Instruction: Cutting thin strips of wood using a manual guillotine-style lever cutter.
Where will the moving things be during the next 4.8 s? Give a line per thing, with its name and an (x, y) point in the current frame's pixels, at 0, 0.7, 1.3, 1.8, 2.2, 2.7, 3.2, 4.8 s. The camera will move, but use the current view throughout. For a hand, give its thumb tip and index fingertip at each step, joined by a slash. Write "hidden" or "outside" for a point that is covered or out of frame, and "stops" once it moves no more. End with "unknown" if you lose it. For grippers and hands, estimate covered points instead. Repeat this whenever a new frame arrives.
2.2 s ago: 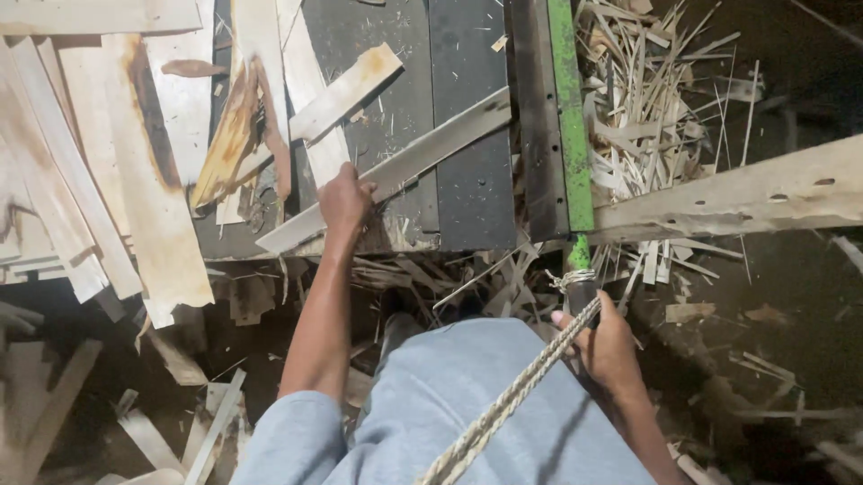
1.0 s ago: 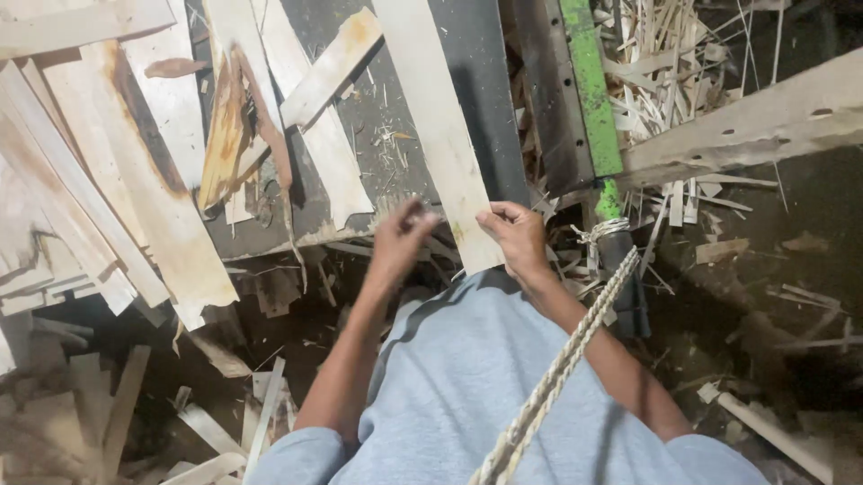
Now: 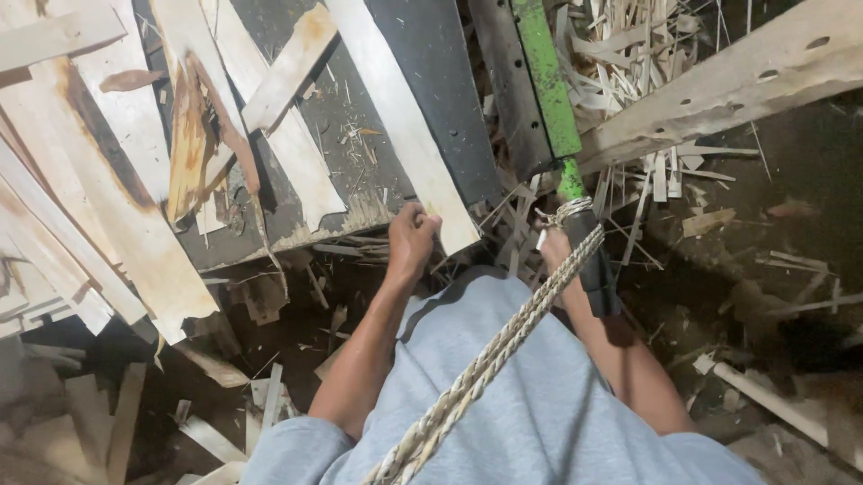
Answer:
green cutter lever with blade: (550, 88) (548, 58) (533, 63) (510, 79) (513, 62) (497, 6) outside (524, 67)
pale narrow wood strip: (398, 115) (438, 65) (464, 51) (463, 61) (428, 72) (350, 138) (43, 145) hidden
wood strip with bark-edged tip: (200, 61) (200, 61) (200, 61) (200, 61) (200, 61) (200, 61) (200, 61) (316, 100)
left hand: (440, 218)/(436, 216) (458, 171)/(439, 128) (463, 140)/(455, 98) (466, 142)/(456, 102) (448, 175)/(429, 148) (381, 239)/(366, 219) (104, 245)/(74, 235) (363, 147)/(327, 135)
right hand: (530, 227)/(529, 226) (567, 263)/(581, 227) (554, 256)/(567, 222) (536, 253)/(544, 237) (539, 258)/(550, 234) (543, 262)/(553, 238) (574, 229)/(611, 223) unknown

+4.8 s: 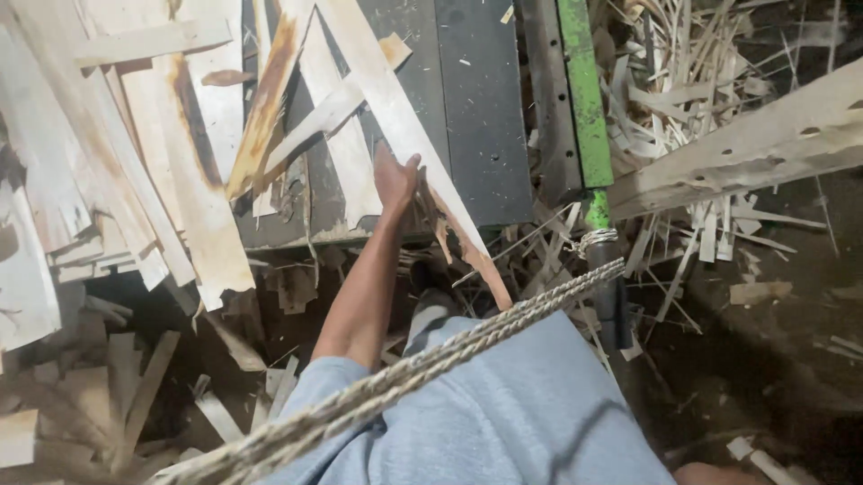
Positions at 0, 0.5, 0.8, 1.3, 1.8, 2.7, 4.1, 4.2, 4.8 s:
green cutter lever with blade: (584, 101) (585, 110) (583, 113) (582, 104) (594, 102) (625, 115) (554, 77) (559, 86) (536, 30)
wood strip with bark-edged tip: (388, 105) (402, 107) (377, 72) (367, 57) (371, 70) (371, 142) (403, 189) (406, 188) (359, 183)
left hand: (419, 156)/(387, 140) (409, 128)/(406, 119) (399, 100)/(385, 87) (384, 88)/(392, 103) (423, 91)/(422, 90) (454, 143)/(450, 143) (414, 248)/(405, 229) (414, 249)/(403, 230) (321, 236)/(286, 225)

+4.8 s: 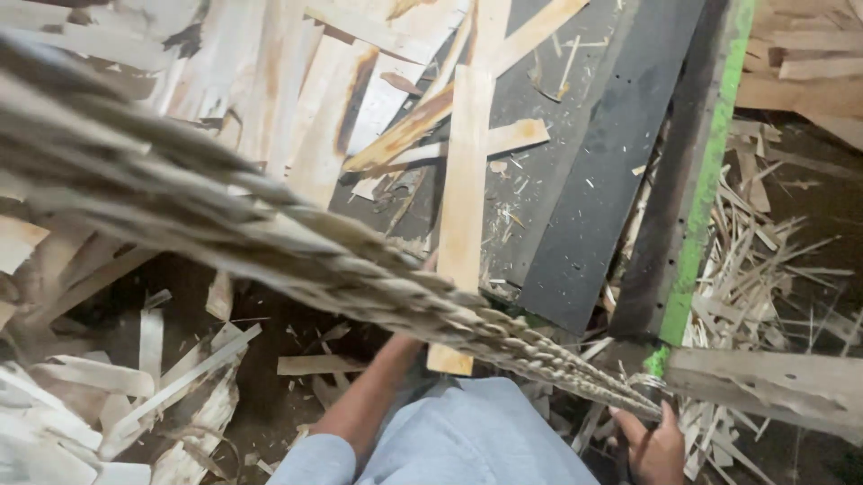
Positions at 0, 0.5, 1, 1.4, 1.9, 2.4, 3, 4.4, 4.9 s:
green cutter lever with blade: (705, 182) (696, 170) (699, 165) (718, 230) (718, 230) (718, 230) (718, 230) (706, 262) (676, 291)
wood strip with bark-edged tip: (462, 216) (325, 66) stops
wood strip with orange-brown stained end: (445, 101) (445, 101) (481, 79) (496, 105) (522, 187) (522, 212) (516, 207) (477, 212) (461, 253)
short tapered wood strip: (492, 140) (492, 140) (492, 140) (512, 160) (539, 221) (535, 247) (548, 250) hidden hidden
left hand: (425, 239)/(400, 214) (393, 169)/(368, 138) (412, 167)/(389, 137) (442, 210)/(446, 217) (514, 319)/(512, 331) (516, 234)/(511, 233) (521, 192)/(519, 189) (489, 222)/(487, 219) (457, 261)/(453, 254)
right hand: (623, 417)/(615, 407) (618, 403)/(635, 394) (623, 403)/(639, 396) (647, 399)/(610, 369) (521, 316)/(519, 313) (530, 358)/(532, 347) (569, 390)/(552, 387) (690, 411)/(662, 380) (597, 332)/(596, 324)

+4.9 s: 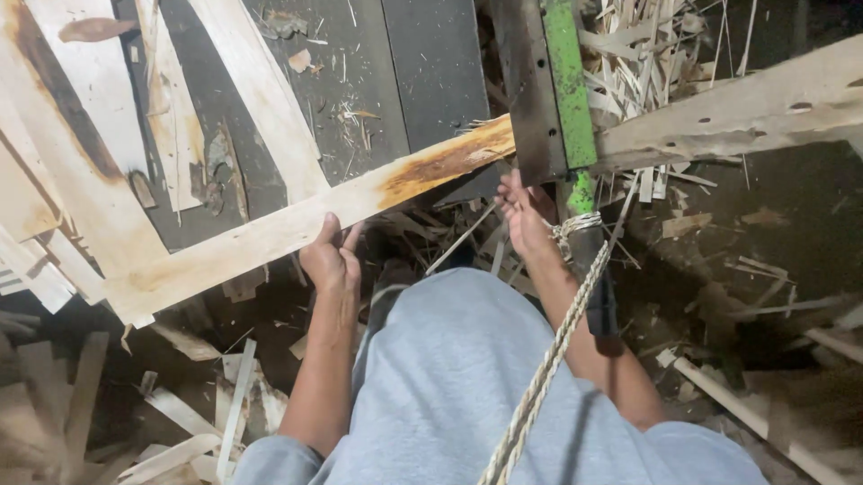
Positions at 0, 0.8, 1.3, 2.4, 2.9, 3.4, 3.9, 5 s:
green cutter lever with blade: (569, 94) (569, 94) (569, 94) (558, 78) (561, 71) (560, 66) (561, 78) (241, 23)
wood strip with orange-brown stained end: (321, 216) (330, 223) (333, 216) (333, 115) (332, 117) (322, 91) (381, 127) outside
left hand: (331, 216)/(324, 208) (339, 220)/(333, 215) (356, 210)/(353, 204) (360, 115)/(356, 112) (354, 115)/(345, 110) (361, 126)/(352, 116) (393, 231)/(358, 215) outside
right hand: (516, 184)/(513, 172) (513, 164)/(520, 168) (488, 168)/(499, 170) (578, 274)/(573, 241) (573, 261)/(576, 237) (551, 278)/(564, 261) (550, 272)/(566, 256) (286, 249)/(293, 204)

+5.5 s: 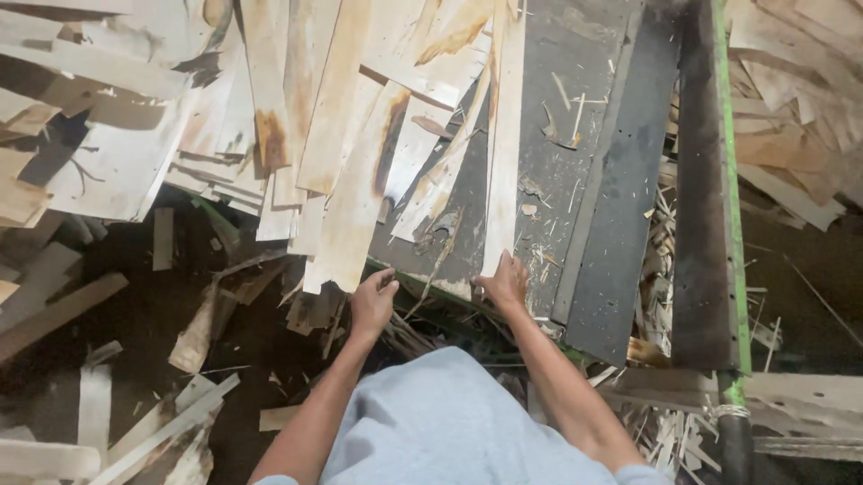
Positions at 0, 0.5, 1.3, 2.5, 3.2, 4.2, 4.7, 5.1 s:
green cutter lever with blade: (728, 202) (728, 202) (728, 202) outside (791, 283) (782, 304) (811, 308) (698, 289)
long wood strip with notched end: (504, 135) (526, 175) (542, 310) (539, 195) (559, 197) (483, 212) (485, 218) (476, 224)
left hand: (396, 282)/(391, 270) (492, 254)/(484, 243) (459, 298)/(457, 286) (529, 231)/(561, 203) (555, 225)/(570, 175) (463, 204)/(447, 201) (480, 213)/(456, 214) (479, 226)/(459, 224)
right hand: (475, 279)/(504, 256) (511, 303)/(502, 287) (656, 402)/(635, 384) (765, 439)/(782, 418) (692, 433)/(703, 422) (708, 430)/(715, 424) (753, 448)/(766, 434) (639, 434)/(657, 429)

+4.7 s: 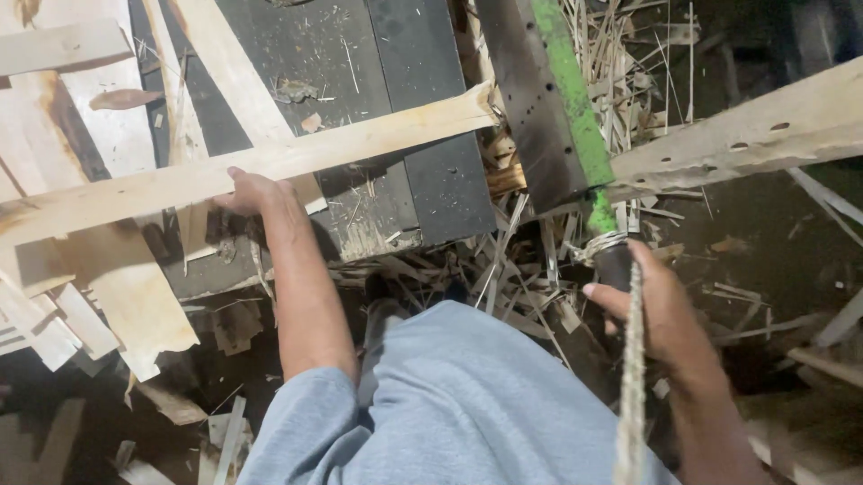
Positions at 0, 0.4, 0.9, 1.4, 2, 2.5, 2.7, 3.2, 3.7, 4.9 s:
green cutter lever with blade: (572, 101) (498, 110) outside stops
long wood strip with notched end: (243, 170) (235, 186) (194, 244) (125, 237) outside stops
long pale wood strip: (240, 74) (240, 74) (240, 74) (240, 74) (240, 74) outside (211, 15) (208, 114) (77, 167) outside
wide wood strip with dark edge stain: (108, 249) (108, 249) (108, 249) (108, 249) (108, 249) (108, 249) (108, 249) (108, 249) (108, 249) (46, 248)
left hand: (232, 169)/(216, 183) (238, 188)/(222, 197) (175, 262)/(154, 265) (122, 260)/(86, 248) (63, 319)/(47, 307) (187, 293)/(177, 277) (229, 270)/(221, 251) (286, 212)/(290, 204) (125, 271)/(108, 245) (133, 305)/(86, 293)
right hand: (580, 289)/(601, 255) (518, 289)/(536, 272) (540, 278)/(521, 261) (368, 318)/(364, 300) (241, 201)/(246, 144) (327, 162)/(330, 141) (354, 184)/(337, 171) (328, 298)/(317, 269) (230, 334)/(215, 304) (204, 288)/(208, 262)

